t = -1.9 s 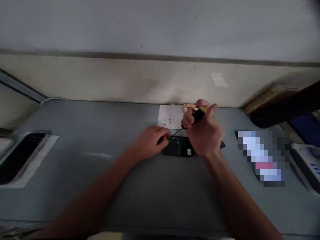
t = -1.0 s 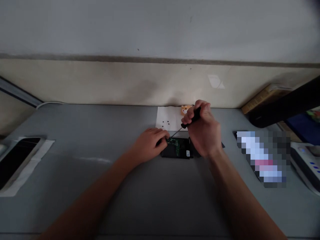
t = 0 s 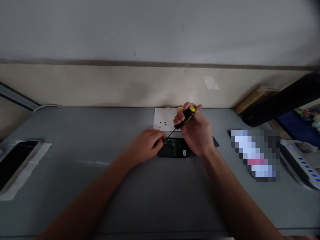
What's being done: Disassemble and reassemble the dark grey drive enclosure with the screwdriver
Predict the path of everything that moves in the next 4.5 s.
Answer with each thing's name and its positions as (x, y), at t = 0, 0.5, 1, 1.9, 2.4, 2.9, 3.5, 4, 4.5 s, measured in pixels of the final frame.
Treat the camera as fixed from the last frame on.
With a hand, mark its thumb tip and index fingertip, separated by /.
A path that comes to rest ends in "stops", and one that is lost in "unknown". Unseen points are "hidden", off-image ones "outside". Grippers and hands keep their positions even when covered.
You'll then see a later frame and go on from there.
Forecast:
black and yellow screwdriver: (184, 119) (181, 119) (184, 121) (184, 122) (186, 122) (186, 122) (187, 122) (190, 120) (208, 116)
left hand: (160, 138)/(165, 141) (160, 138)/(165, 141) (160, 138)/(165, 141) (159, 138)/(164, 141) (158, 138)/(164, 140) (157, 139)/(164, 141) (158, 138)/(163, 140) (169, 150)/(168, 150) (168, 142)/(167, 145)
right hand: (201, 97)/(185, 110) (194, 100)/(183, 110) (201, 99)/(186, 117) (207, 99)/(187, 120) (198, 100)/(186, 120) (198, 102)/(187, 120) (194, 101)/(188, 121) (192, 102)/(189, 119) (218, 99)/(220, 108)

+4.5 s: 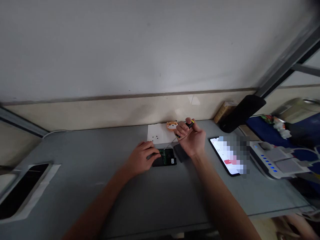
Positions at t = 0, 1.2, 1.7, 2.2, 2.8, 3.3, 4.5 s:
black and yellow screwdriver: (184, 130) (211, 123) (188, 135) (186, 140) stops
green circuit board: (167, 156) (164, 154) (175, 176) (173, 173) stops
dark grey enclosure tray: (162, 159) (160, 155) (160, 155) (158, 155) stops
left hand: (159, 153)/(159, 155) (163, 159)/(165, 141) (177, 190)/(180, 166) (149, 151)/(151, 153) (148, 150)/(151, 154) (147, 151)/(150, 154) (149, 146)/(150, 147)
right hand: (189, 118)/(190, 124) (223, 110)/(211, 120) (183, 145)/(180, 135) (179, 147)/(181, 145) (177, 145)/(179, 143) stops

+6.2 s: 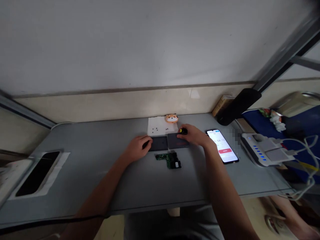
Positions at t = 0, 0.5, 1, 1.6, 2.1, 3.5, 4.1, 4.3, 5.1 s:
black and yellow screwdriver: (183, 131) (182, 131) (184, 131) (184, 131) (184, 131) (184, 147) (184, 148) (184, 148) (176, 150)
green circuit board: (170, 160) (170, 160) (170, 160) (170, 160) (170, 160) (170, 160) (170, 160) (170, 160) (161, 144)
left hand: (150, 141)/(152, 144) (150, 141)/(152, 144) (150, 142)/(152, 145) (150, 142)/(152, 145) (150, 142)/(152, 145) (148, 138)/(147, 144) (148, 139)/(146, 145) (148, 139)/(145, 145) (143, 141)/(145, 141)
right hand: (178, 136)/(179, 135) (177, 137)/(177, 135) (178, 137)/(179, 135) (178, 137)/(179, 135) (178, 137)/(179, 135) (177, 146)/(176, 142) (177, 146)/(176, 145) (178, 146)/(176, 145) (166, 153)/(164, 147)

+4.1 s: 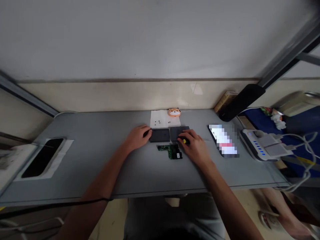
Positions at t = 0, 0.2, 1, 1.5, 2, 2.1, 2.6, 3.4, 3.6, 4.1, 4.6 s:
black and yellow screwdriver: (186, 141) (186, 140) (179, 141) (171, 135) (170, 139) (172, 138) (185, 124) (185, 121) (184, 121) (188, 124) (183, 126)
green circuit board: (172, 151) (172, 151) (165, 135) (161, 132) (162, 135) (162, 134) (165, 137) stops
left hand: (151, 131)/(149, 137) (150, 130)/(148, 137) (146, 133)/(148, 133) (148, 134)/(150, 133) (148, 134)/(151, 135) (146, 133)/(150, 133) (165, 143)/(167, 129) (165, 143)/(167, 131) (165, 143)/(165, 135) (165, 142)/(163, 134) (161, 134)/(160, 135)
right hand: (179, 138)/(178, 137) (180, 138)/(178, 137) (168, 144)/(167, 138) (165, 138)/(163, 134) (166, 142)/(162, 138) (167, 138)/(162, 135) (184, 115)/(181, 125) (186, 112)/(182, 122) (188, 111)/(182, 121) (193, 109)/(187, 123) (186, 112)/(181, 126)

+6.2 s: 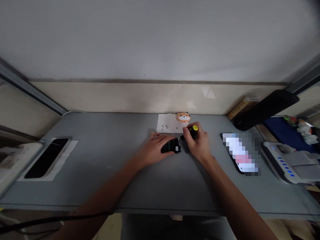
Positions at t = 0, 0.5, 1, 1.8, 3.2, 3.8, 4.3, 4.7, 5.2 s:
black and yellow screwdriver: (190, 132) (182, 125) (188, 129) (190, 125) (190, 125) (188, 124) (190, 124) (194, 126) (193, 126)
left hand: (173, 152)/(175, 140) (172, 152)/(170, 145) (172, 152)/(170, 146) (173, 150)/(171, 147) (173, 150)/(173, 144) stops
right hand: (183, 128)/(186, 131) (174, 123)/(179, 126) (179, 125)/(182, 129) (182, 120)/(186, 125) (200, 111)/(184, 119) (198, 110)/(185, 118) (200, 110)/(184, 119) (192, 114)/(191, 124) (190, 116)/(191, 126)

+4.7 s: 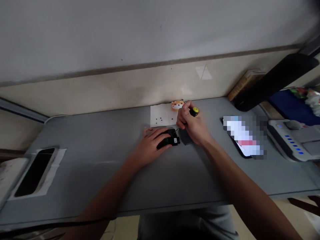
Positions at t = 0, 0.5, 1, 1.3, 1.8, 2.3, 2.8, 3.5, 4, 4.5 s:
black and yellow screwdriver: (189, 115) (188, 116) (190, 116) (182, 114) (184, 115) (185, 113) (185, 114) (185, 114) (190, 107) (188, 107)
left hand: (170, 144)/(170, 138) (171, 144)/(170, 138) (170, 144)/(170, 138) (170, 144)/(171, 137) (170, 144)/(170, 137) (169, 144)/(170, 138) (169, 144)/(170, 137) (169, 143)/(170, 137) (161, 135)/(165, 133) (156, 129)/(157, 129)
right hand: (185, 102)/(186, 113) (182, 105)/(186, 115) (182, 105)/(190, 112) (190, 97)/(179, 107) (192, 95)/(179, 109) (196, 92)/(182, 107) (193, 94)/(180, 108) (191, 99)/(183, 111) (200, 93)/(191, 103) (200, 94)/(188, 104)

